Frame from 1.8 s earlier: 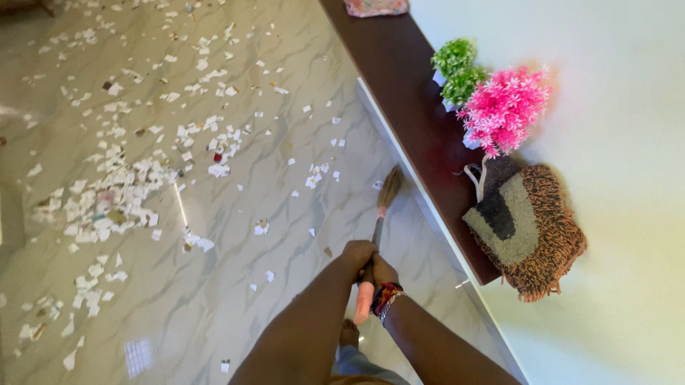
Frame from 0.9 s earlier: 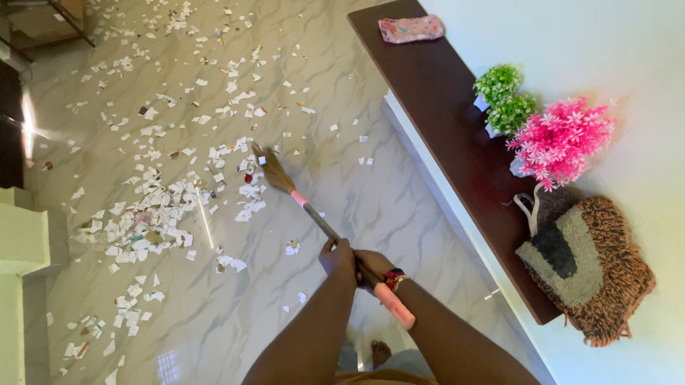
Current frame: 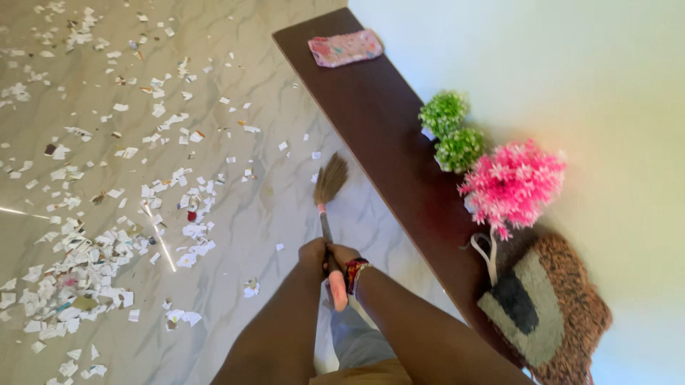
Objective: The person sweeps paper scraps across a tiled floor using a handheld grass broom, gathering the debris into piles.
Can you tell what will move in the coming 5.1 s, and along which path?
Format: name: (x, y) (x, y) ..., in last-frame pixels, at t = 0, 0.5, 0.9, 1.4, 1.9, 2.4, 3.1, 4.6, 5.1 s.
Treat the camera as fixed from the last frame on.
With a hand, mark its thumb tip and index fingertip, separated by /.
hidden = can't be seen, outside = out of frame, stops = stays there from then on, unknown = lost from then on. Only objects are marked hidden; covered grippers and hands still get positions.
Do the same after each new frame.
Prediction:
grass broom with pink and grey handle: (324, 219) (249, 202) (255, 136) (267, 153) (166, 167) (161, 169) (286, 238) outside outside
left hand: (326, 241)/(329, 245) (286, 216)/(285, 217) (282, 178)/(276, 175) (271, 175)/(275, 180) (192, 188)/(197, 187) (192, 202)/(188, 202) (288, 274)/(293, 273) outside outside
right hand: (327, 243)/(319, 249) (289, 223)/(290, 232) (284, 185)/(280, 194) (269, 179)/(267, 191) (204, 195)/(207, 207) (194, 207)/(195, 221) (289, 276)/(283, 287) outside outside

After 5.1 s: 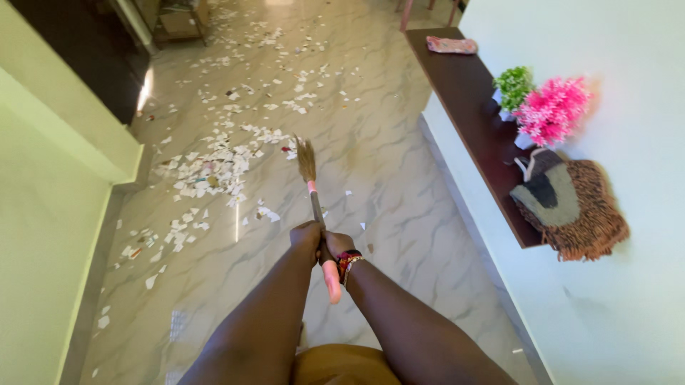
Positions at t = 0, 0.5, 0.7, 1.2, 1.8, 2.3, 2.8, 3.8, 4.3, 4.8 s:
grass broom with pink and grey handle: (315, 199) (372, 228) (355, 250) (293, 222) (255, 167) (331, 183) (292, 176) (212, 202) (194, 283) (233, 378)
left hand: (322, 225)/(324, 227) (361, 248)/(362, 254) (350, 255)/(350, 263) (288, 231)/(287, 240) (272, 187)/(273, 191) (325, 193)/(324, 201) (297, 174)/(307, 187) (241, 193)/(246, 202) (217, 258)/(226, 263) (250, 346)/(257, 342)
right hand: (321, 230)/(316, 238) (357, 248)/(346, 254) (342, 255)/(333, 260) (285, 238)/(279, 241) (272, 192)/(268, 195) (324, 191)/(318, 195) (306, 185)/(306, 188) (248, 192)/(254, 195) (229, 247)/(238, 245) (257, 329)/(267, 326)

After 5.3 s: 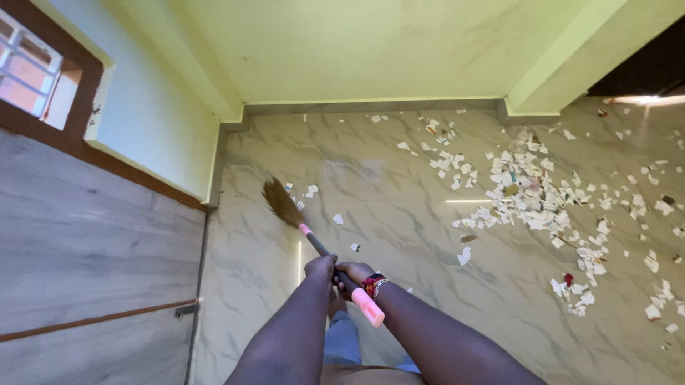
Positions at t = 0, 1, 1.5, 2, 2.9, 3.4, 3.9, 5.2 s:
grass broom with pink and grey handle: (311, 237) (478, 225) (409, 260) (424, 279) (556, 252) (679, 263) (622, 263) (539, 340)
left hand: (334, 255)/(336, 261) (479, 248)/(475, 252) (429, 276)/(426, 278) (439, 292)/(438, 298) (564, 269)/(558, 275) (674, 272)/(663, 279) (639, 286)/(626, 285) (566, 352)/(564, 356)
right hand: (336, 265)/(336, 274) (479, 256)/(472, 261) (440, 289)/(443, 299) (448, 304)/(449, 315) (559, 275)/(554, 281) (680, 280)/(673, 285) (635, 292)/(629, 298) (579, 365)/(580, 372)

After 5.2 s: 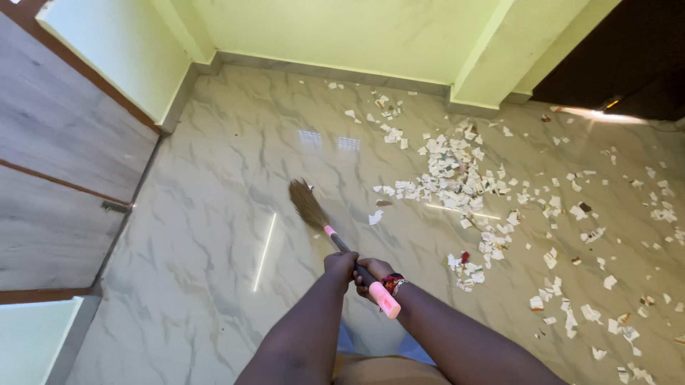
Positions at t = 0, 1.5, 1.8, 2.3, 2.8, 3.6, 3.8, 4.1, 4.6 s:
grass broom with pink and grey handle: (335, 237) (519, 206) (510, 200) (493, 194) (469, 195) (377, 210) (345, 235) (340, 281) (416, 272)
left hand: (356, 253)/(357, 258) (520, 224)/(514, 230) (509, 214)/(502, 222) (487, 209)/(476, 214) (463, 208)/(453, 217) (383, 228)/(381, 232) (362, 248)/(361, 251) (363, 285)/(365, 290) (440, 281)/(435, 287)
right hand: (359, 262)/(357, 266) (518, 225)/(514, 228) (507, 220)/(501, 225) (480, 212)/(475, 215) (456, 214)/(447, 219) (383, 238)/(378, 246) (367, 257)/(366, 265) (370, 293)/(373, 300) (442, 284)/(442, 290)

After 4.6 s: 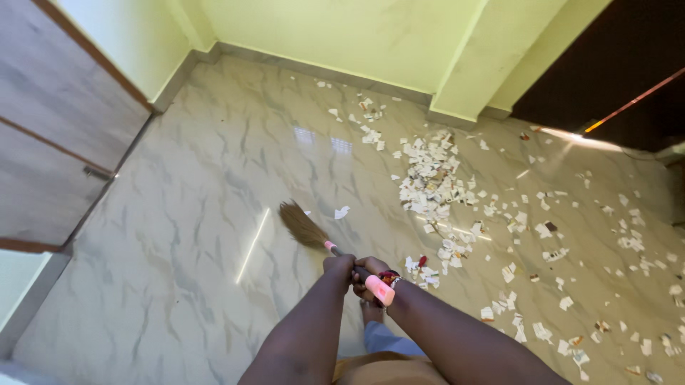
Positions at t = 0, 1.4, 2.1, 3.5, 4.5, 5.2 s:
grass broom with pink and grey handle: (333, 248) (467, 239) outside outside (564, 361) (505, 338)
left hand: (353, 259)/(349, 264) (450, 260)/(447, 259) outside outside (519, 352)/(520, 354) (487, 332)/(482, 334)
right hand: (357, 262)/(355, 268) (443, 263)/(433, 267) outside/(534, 384) outside/(483, 378) (516, 352)/(503, 341) (485, 329)/(481, 319)

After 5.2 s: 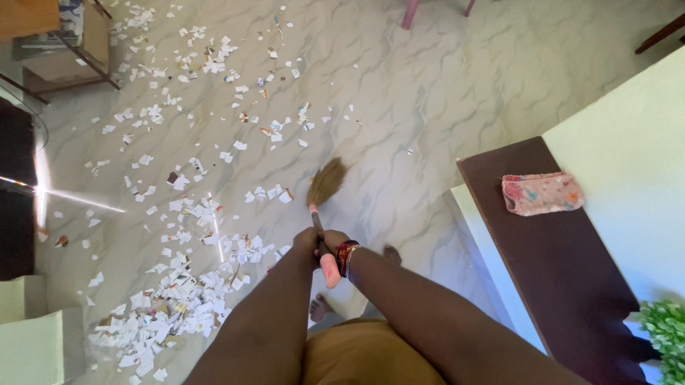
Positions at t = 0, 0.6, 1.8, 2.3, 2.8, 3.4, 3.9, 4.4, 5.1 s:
grass broom with pink and grey handle: (315, 216) (255, 197) (430, 126) (363, 105) (286, 96) (310, 78) (413, 80) (477, 95) (448, 113)
left hand: (319, 230)/(323, 233) (279, 199)/(281, 204) (420, 137)/(416, 145) (366, 121)/(367, 128) (310, 112)/(305, 119) (338, 104)/(327, 108) (412, 104)/(412, 110) (451, 88)/(456, 102) (430, 116)/(433, 123)
right hand: (318, 233)/(312, 240) (283, 207)/(283, 213) (417, 132)/(408, 134) (366, 117)/(355, 123) (315, 112)/(315, 116) (344, 102)/(342, 110) (414, 103)/(406, 112) (452, 100)/(440, 105) (428, 122)/(417, 128)

